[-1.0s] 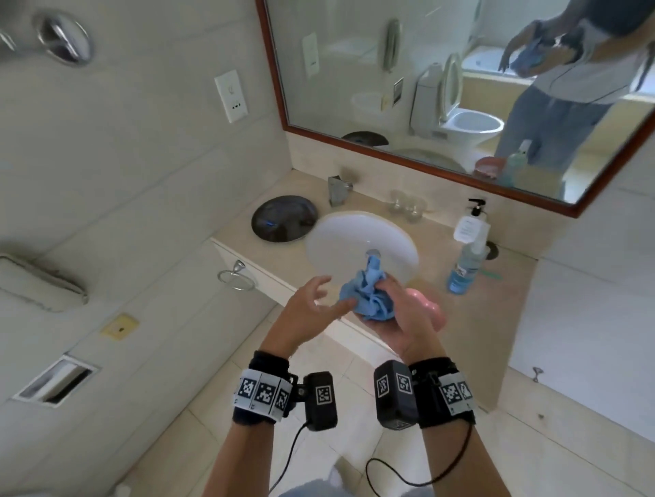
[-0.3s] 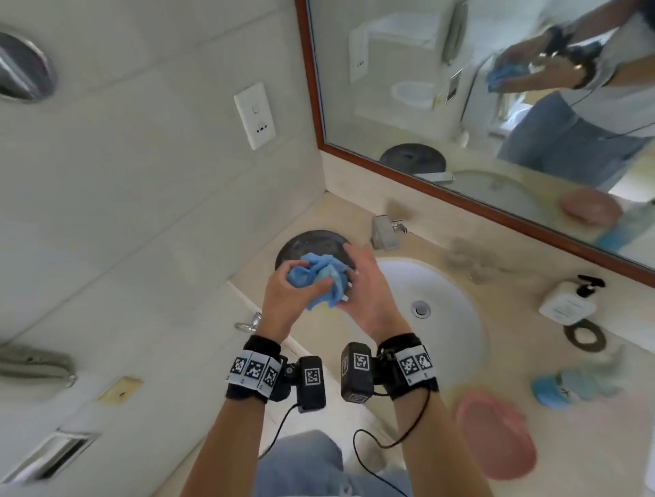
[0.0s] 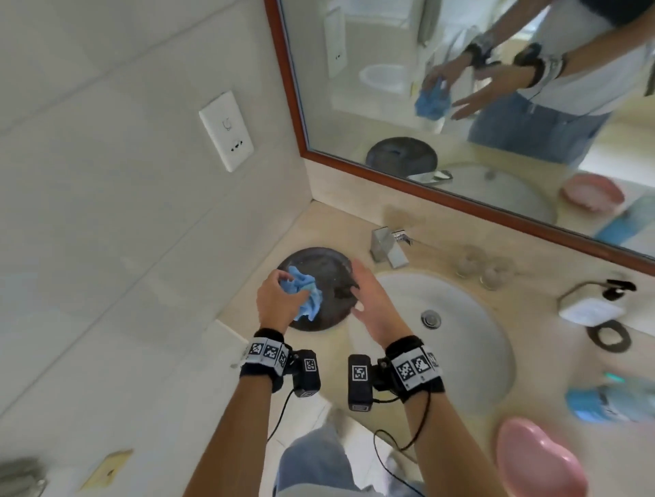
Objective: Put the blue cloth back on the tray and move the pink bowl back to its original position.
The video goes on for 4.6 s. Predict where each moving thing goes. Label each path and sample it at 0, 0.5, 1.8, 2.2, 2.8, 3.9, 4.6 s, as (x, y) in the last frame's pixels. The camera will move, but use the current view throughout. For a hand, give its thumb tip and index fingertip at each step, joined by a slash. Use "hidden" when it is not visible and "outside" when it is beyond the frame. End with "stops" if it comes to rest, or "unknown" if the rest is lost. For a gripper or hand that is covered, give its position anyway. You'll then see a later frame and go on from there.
blue cloth: (303, 293) (299, 288) (289, 290) stops
pink apple-shaped bowl: (539, 461) (539, 461) (533, 467) (533, 451) (467, 354) (327, 270) (320, 263)
left hand: (310, 291)/(295, 283) (291, 281)/(293, 278) (514, 437)/(504, 427) (507, 428)/(511, 431) (444, 331)/(447, 340) (306, 258)/(308, 263) (343, 268)/(341, 259)
right hand: (353, 266)/(352, 260) (380, 247)/(388, 249) (584, 480)/(588, 489) (575, 461)/(573, 463) (505, 351)/(504, 350) (342, 266)/(341, 267) (415, 290)/(418, 291)

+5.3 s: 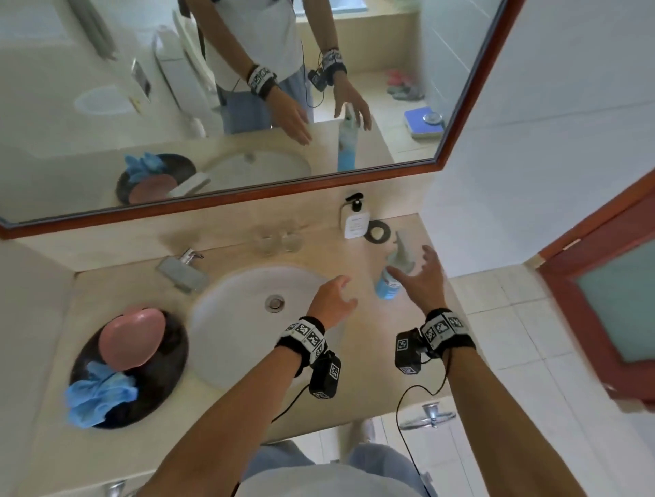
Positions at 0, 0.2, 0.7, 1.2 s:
spray bottle with blue liquid: (395, 270) (394, 271) (350, 276) (184, 319)
left hand: (355, 300)/(349, 279) (364, 306)/(355, 285) (339, 313)/(315, 285) (190, 351)/(169, 343)
right hand: (387, 269)/(422, 250) (382, 279)/(402, 261) (341, 287)/(354, 268) (162, 344)/(176, 312)

